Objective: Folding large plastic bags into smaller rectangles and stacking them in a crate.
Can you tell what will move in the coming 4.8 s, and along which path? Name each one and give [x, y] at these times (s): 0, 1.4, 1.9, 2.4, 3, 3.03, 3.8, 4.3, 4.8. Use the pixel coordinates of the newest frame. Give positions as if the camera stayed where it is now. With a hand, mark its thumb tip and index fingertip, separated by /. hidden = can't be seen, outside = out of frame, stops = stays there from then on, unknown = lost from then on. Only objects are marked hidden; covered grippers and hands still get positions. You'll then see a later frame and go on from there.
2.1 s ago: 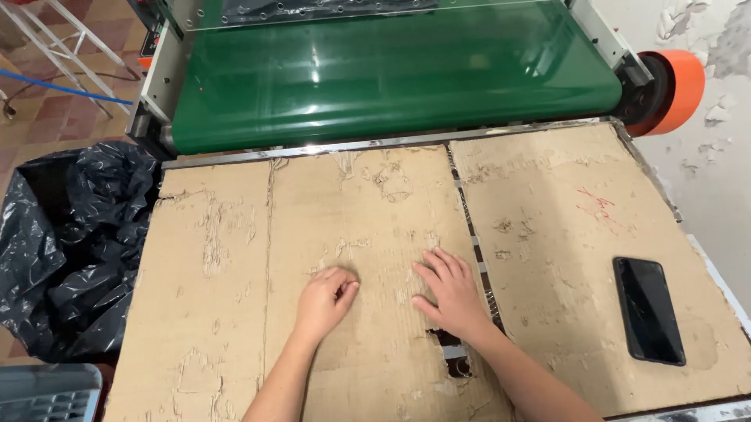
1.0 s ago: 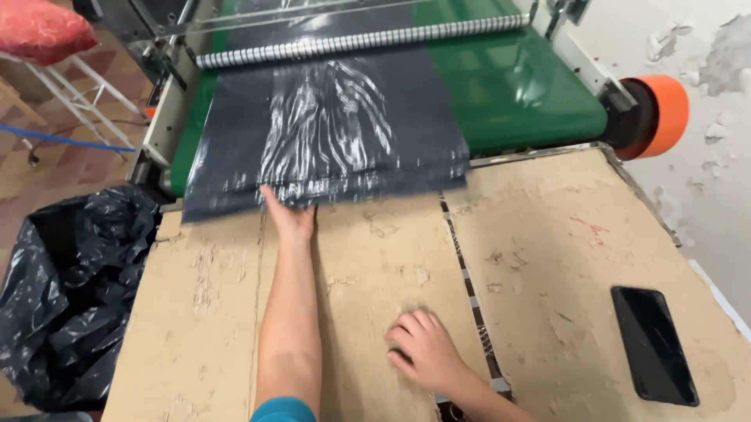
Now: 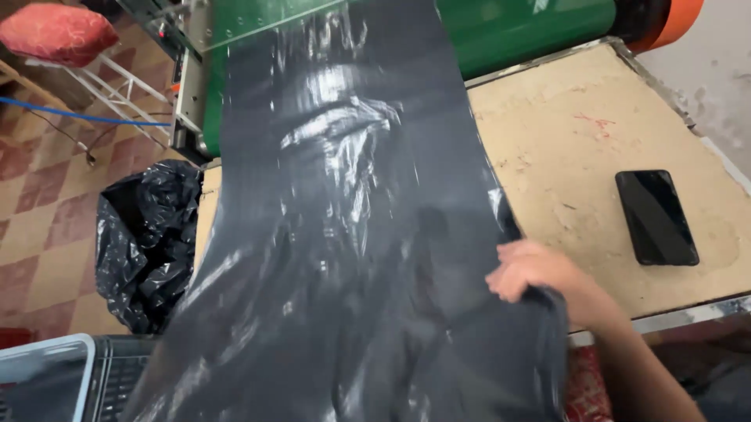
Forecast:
stack of black plastic bags: [346, 258] [348, 179] [353, 221] [349, 242] [355, 213] [354, 213] [386, 238] [374, 257] [385, 264]
right hand: [507, 299]/[520, 305] [542, 242]/[555, 214] [565, 281]/[577, 260] [415, 293]/[408, 258] [446, 108]/[475, 85] [446, 108]/[476, 85] [497, 139]/[498, 133] [497, 163]/[495, 153] [486, 139]/[464, 129]

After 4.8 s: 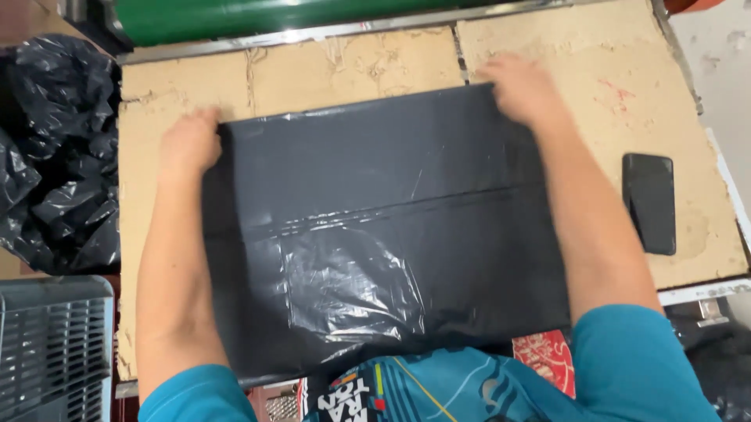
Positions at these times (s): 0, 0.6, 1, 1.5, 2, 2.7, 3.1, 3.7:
stack of black plastic bags: [381, 229] [355, 215] [366, 221] [378, 229] [372, 220] [419, 291] [458, 227] [465, 231]
left hand: [210, 135]/[211, 115] [134, 184]/[134, 186] [213, 303]/[210, 291] [390, 213]/[383, 174] [227, 253]/[184, 229] [346, 252]/[358, 270] [339, 223]/[340, 232] [356, 226]/[345, 230]
right hand: [508, 92]/[485, 75] [547, 126]/[543, 128] [533, 223]/[521, 241] [346, 199]/[354, 161] [497, 159]/[523, 128] [392, 318]/[384, 324] [443, 299]/[438, 282] [467, 287]/[487, 292]

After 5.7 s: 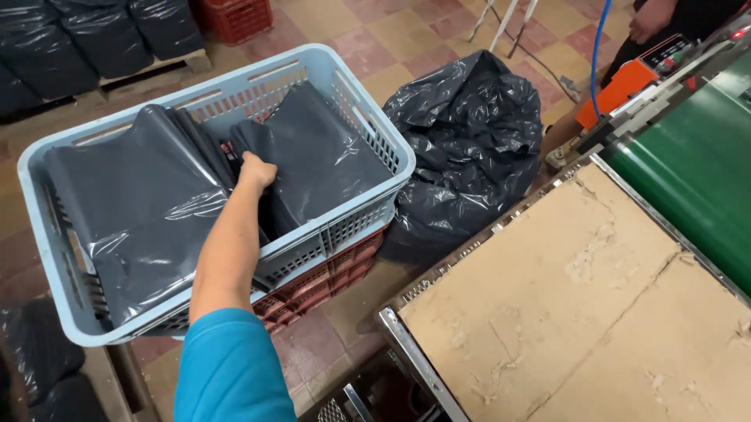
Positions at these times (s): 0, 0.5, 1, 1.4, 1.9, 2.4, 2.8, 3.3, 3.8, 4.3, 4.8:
stack of black plastic bags: [315, 155] [321, 152] [334, 139] [334, 139] hidden hidden hidden hidden hidden hidden hidden
left hand: [273, 165]/[248, 152] [305, 170]/[277, 129] [335, 206]/[345, 168] [426, 189]/[429, 167] outside outside outside outside stops

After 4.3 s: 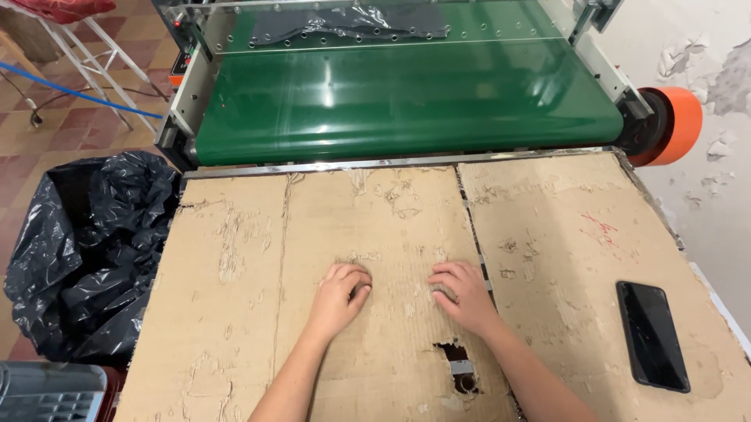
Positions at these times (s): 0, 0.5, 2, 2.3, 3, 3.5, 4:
stack of black plastic bags: [349, 21] [349, 21] [349, 21] [349, 21] [349, 21] [349, 21] [353, 81]
left hand: [367, 290]/[369, 286] [367, 290]/[369, 286] [353, 277]/[322, 250] [348, 276]/[323, 251] [340, 280]/[334, 270] [341, 214]/[336, 211] [304, 157]/[317, 161]
right hand: [432, 292]/[429, 283] [433, 292]/[429, 283] [439, 284]/[462, 249] [437, 284]/[462, 248] [450, 278]/[461, 261] [454, 279]/[457, 276] [449, 283]/[448, 286]

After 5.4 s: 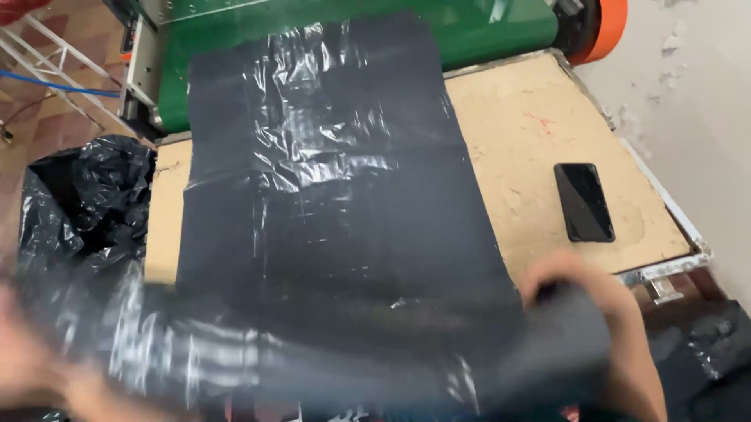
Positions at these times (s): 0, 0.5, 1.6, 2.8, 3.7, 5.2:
stack of black plastic bags: [334, 246] [305, 151] [285, 211] [319, 186] [324, 181] [322, 202]
left hand: [48, 216]/[29, 208] [200, 243]/[174, 241] [209, 336]/[198, 340] [192, 365]/[188, 373] [318, 185]/[304, 166] [151, 181]/[191, 175]
right hand: [533, 297]/[528, 299] [443, 148]/[459, 143] [511, 242]/[525, 223] [527, 262]/[531, 243] [362, 191]/[357, 171] [462, 158]/[454, 150]

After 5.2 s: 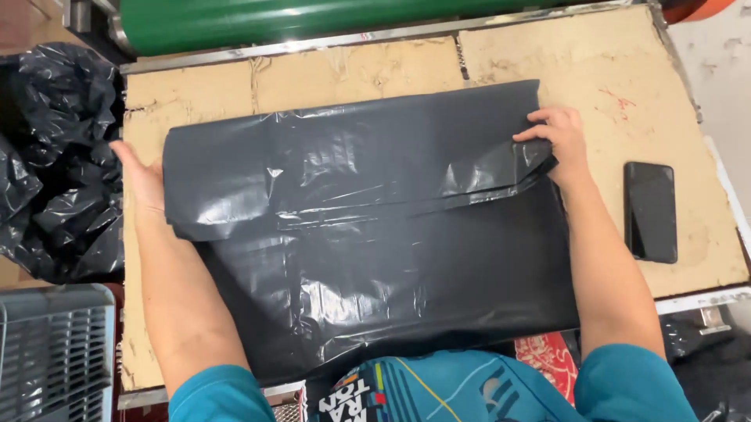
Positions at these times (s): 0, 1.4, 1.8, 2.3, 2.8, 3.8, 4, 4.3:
stack of black plastic bags: [373, 229] [365, 222] [363, 205] [368, 213] [383, 226] [384, 222] [383, 270] [436, 233]
left hand: [124, 141]/[176, 132] [185, 115]/[181, 107] [99, 167]/[102, 169] [224, 303]/[220, 289] [379, 231]/[368, 199] [280, 322]/[277, 314] [347, 362]/[332, 353] [344, 228]/[359, 257]
right hand: [522, 147]/[516, 137] [494, 109]/[482, 85] [567, 110]/[571, 106] [535, 201]/[535, 214] [380, 220]/[383, 190] [341, 303]/[328, 269] [353, 347]/[346, 323] [458, 279]/[434, 270]

